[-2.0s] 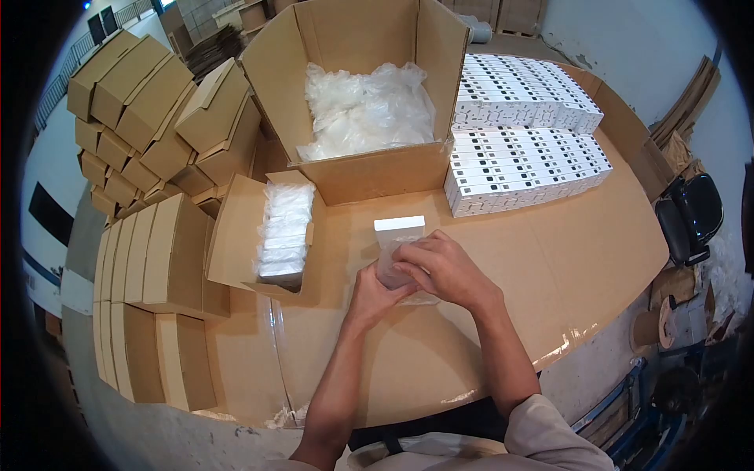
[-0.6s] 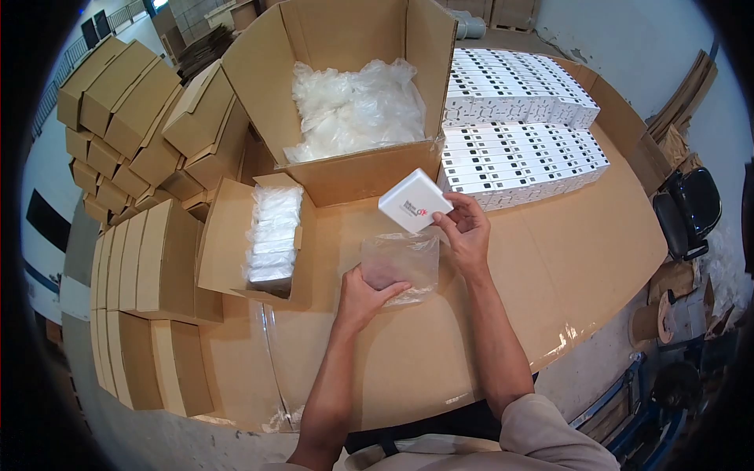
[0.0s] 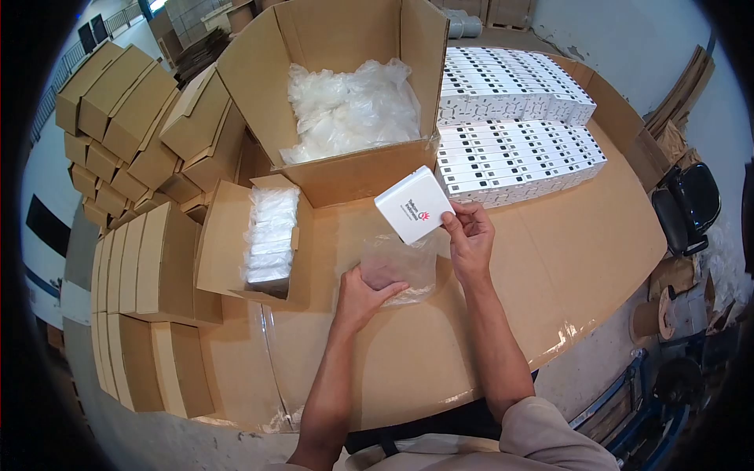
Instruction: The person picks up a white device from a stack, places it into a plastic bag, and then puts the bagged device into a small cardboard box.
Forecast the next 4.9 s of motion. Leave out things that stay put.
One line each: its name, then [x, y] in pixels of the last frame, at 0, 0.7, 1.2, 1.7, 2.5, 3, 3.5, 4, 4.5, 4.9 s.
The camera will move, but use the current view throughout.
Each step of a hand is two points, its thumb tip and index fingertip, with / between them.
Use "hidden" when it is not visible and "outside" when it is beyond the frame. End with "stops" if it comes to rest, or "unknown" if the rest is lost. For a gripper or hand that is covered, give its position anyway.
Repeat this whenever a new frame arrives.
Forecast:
white square device with logo: [415, 205] [407, 232] [403, 243] [391, 241] [388, 256] [393, 267] [383, 257] stops
clear plastic bag: [401, 266] [400, 271] [397, 268] [389, 269] [389, 268] [390, 263] [380, 253] [380, 261] stops
left hand: [405, 286]/[390, 266] [405, 285]/[387, 267] [404, 282]/[388, 260] [377, 257]/[372, 250] [348, 249]/[368, 252] [349, 249]/[370, 249] [334, 249]/[351, 233] [374, 258]/[372, 258] [361, 250]/[354, 258] [360, 250]/[354, 257]
right hand: [444, 214]/[449, 208] [436, 226]/[439, 219] [427, 232]/[428, 226] [414, 240]/[412, 217] [407, 251]/[402, 231] [410, 250]/[410, 246] [397, 256]/[394, 222] [401, 254]/[401, 253] [403, 248]/[411, 252] [412, 267]/[404, 254]

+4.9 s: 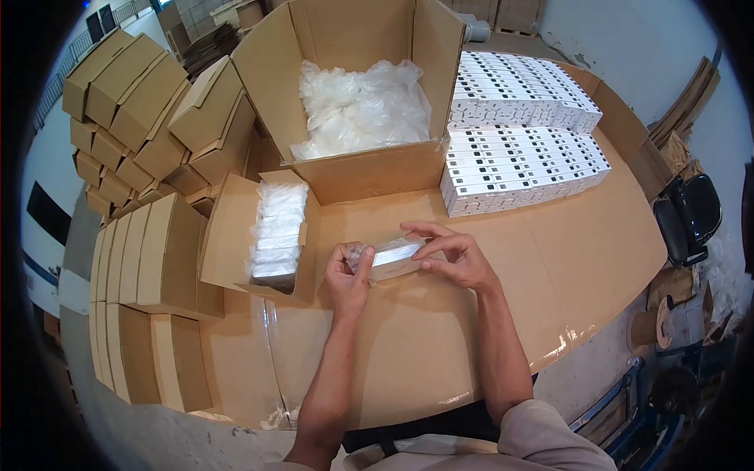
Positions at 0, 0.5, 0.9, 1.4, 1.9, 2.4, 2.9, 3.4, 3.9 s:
white square device with logo: [392, 259] [393, 259] [394, 258] [397, 254] [395, 256] [396, 254] [337, 249] [274, 272] [263, 278]
clear plastic bag: [386, 258] [386, 259] [387, 257] [394, 252] [393, 256] [393, 255] [333, 246] [266, 267] [257, 276]
left hand: [368, 248]/[361, 255] [370, 249]/[359, 251] [366, 251]/[344, 244] [389, 264]/[387, 250] [386, 261]/[374, 247] [382, 266]/[359, 241] [371, 338]/[355, 310] [372, 342]/[351, 315] [374, 341]/[355, 318]
right hand: [420, 266]/[413, 253] [411, 262]/[404, 245] [410, 258]/[408, 244] [410, 257]/[408, 243] [411, 259]/[408, 239] [412, 257]/[407, 240] [366, 262]/[363, 241] [296, 280]/[285, 263] [287, 291]/[265, 278]

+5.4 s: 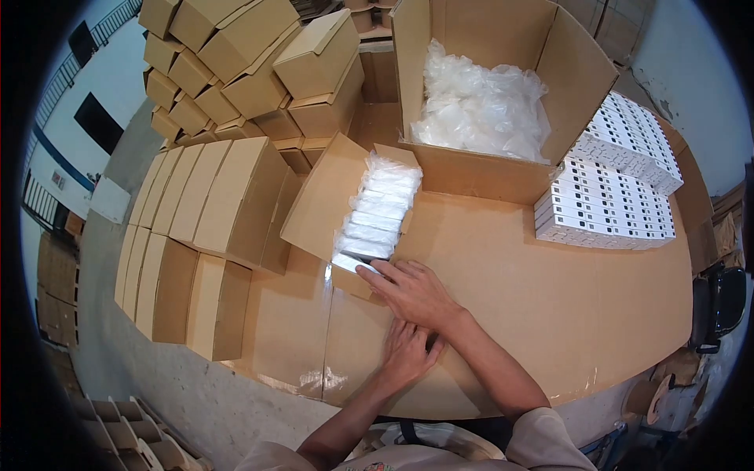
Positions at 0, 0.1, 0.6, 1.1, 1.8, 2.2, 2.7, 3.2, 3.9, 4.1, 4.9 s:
white square device with logo: hidden hidden hidden hidden [659, 172] [656, 174] [659, 182] [656, 207] [553, 219] [504, 220] [488, 227]
left hand: [442, 341]/[431, 317] [441, 341]/[432, 319] [476, 271]/[472, 247] [485, 227]/[483, 208] [485, 227]/[484, 208] [485, 226]/[484, 208] [485, 226]/[484, 208] [486, 231]/[484, 212] [478, 238]/[474, 225] [474, 224]/[478, 227] [469, 233]/[470, 213]
right hand: [379, 294]/[362, 268] [377, 295]/[360, 268] [512, 270]/[509, 240] [652, 219]/[660, 197] [660, 181]/[662, 164] [662, 180]/[662, 165] [665, 191]/[664, 177] [665, 206]/[666, 192] [568, 228]/[568, 202] [522, 234]/[521, 212] [503, 242]/[515, 223]

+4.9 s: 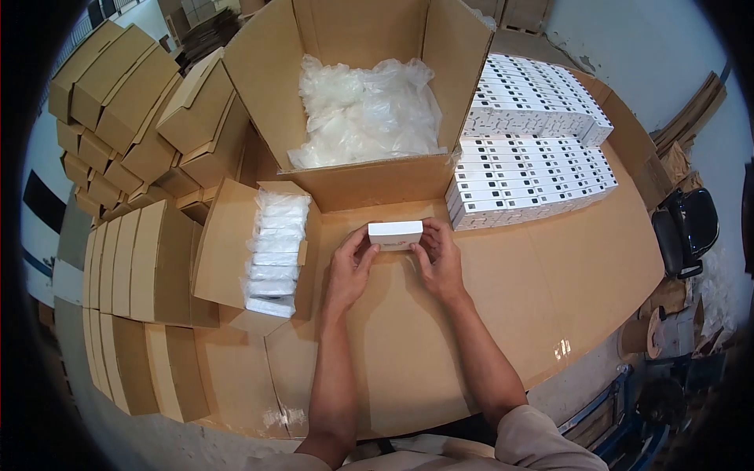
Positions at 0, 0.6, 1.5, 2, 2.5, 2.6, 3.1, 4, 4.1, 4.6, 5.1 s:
clear plastic bag: hidden hidden hidden hidden hidden hidden [364, 85] [341, 66] [342, 59] [407, 281] [406, 273]
left hand: [375, 246]/[372, 224] [374, 254]/[369, 224] [378, 104]/[375, 99] [373, 95]/[368, 85] [368, 89]/[358, 87] [371, 88]/[362, 86] [375, 78]/[355, 94] [330, 59]/[335, 63] [319, 50]/[335, 56] [390, 260]/[389, 261] [377, 253]/[375, 255]
right hand: [414, 246]/[421, 223] [419, 250]/[422, 219] [426, 248]/[431, 219] [425, 247]/[431, 221] [424, 247]/[430, 220] [424, 248]/[430, 221] [423, 249]/[430, 220] [429, 249]/[435, 224] [431, 250]/[437, 225] [434, 264]/[433, 248] [432, 253]/[429, 264]

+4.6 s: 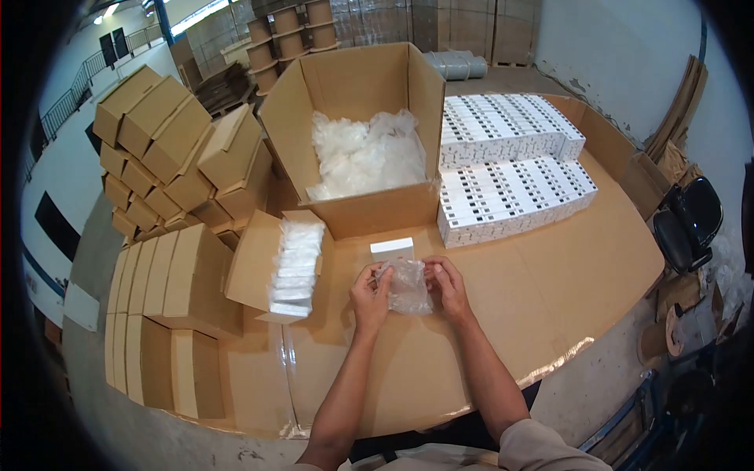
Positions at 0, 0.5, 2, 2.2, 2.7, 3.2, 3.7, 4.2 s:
clear plastic bag: [404, 286] [403, 280] [417, 271] [419, 272] [404, 281] [401, 287] stops
left hand: [388, 266]/[388, 269] [379, 264]/[377, 267] [378, 271]/[380, 269] [390, 275]/[393, 261] [389, 273]/[394, 280] [374, 267]/[383, 279] [395, 274]/[391, 271] [406, 286]/[393, 273]
right hand: [427, 272]/[426, 261] [424, 261]/[423, 273] [443, 251]/[440, 260] [445, 250]/[438, 260] [421, 268]/[420, 267] [420, 263]/[421, 272] [417, 271]/[419, 258] [418, 284]/[419, 276]

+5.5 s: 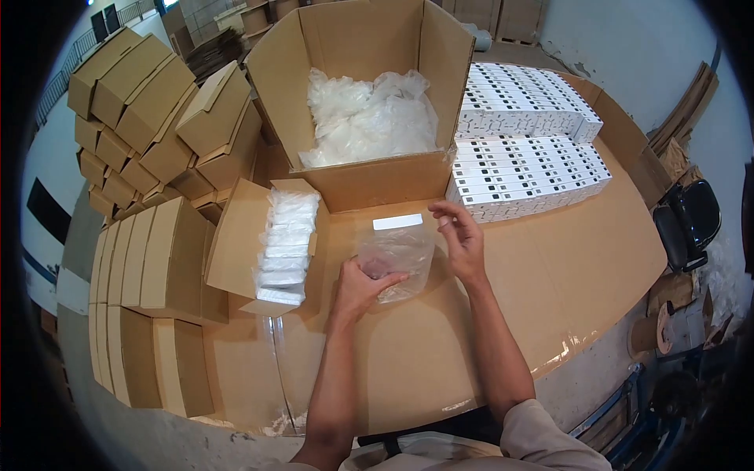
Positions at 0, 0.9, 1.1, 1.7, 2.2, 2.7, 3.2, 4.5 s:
white square device with logo: [398, 227] [430, 191] [426, 203] [414, 229] [407, 237] [399, 230] [399, 234] [402, 249]
clear plastic bag: [398, 263] [402, 263] [401, 266] [397, 270] [399, 267] [391, 263] [393, 266] [397, 244]
left hand: [406, 277]/[392, 268] [410, 279]/[393, 264] [408, 279]/[392, 264] [407, 276]/[392, 262] [407, 275]/[396, 256] [385, 247]/[382, 241] [363, 239]/[380, 244] [355, 238]/[376, 227]
right hand: [434, 224]/[436, 205] [449, 212]/[461, 198] [449, 216]/[459, 206] [440, 231]/[449, 221] [431, 233]/[437, 223] [421, 239]/[425, 211] [413, 247]/[419, 210] [416, 244]/[423, 206]

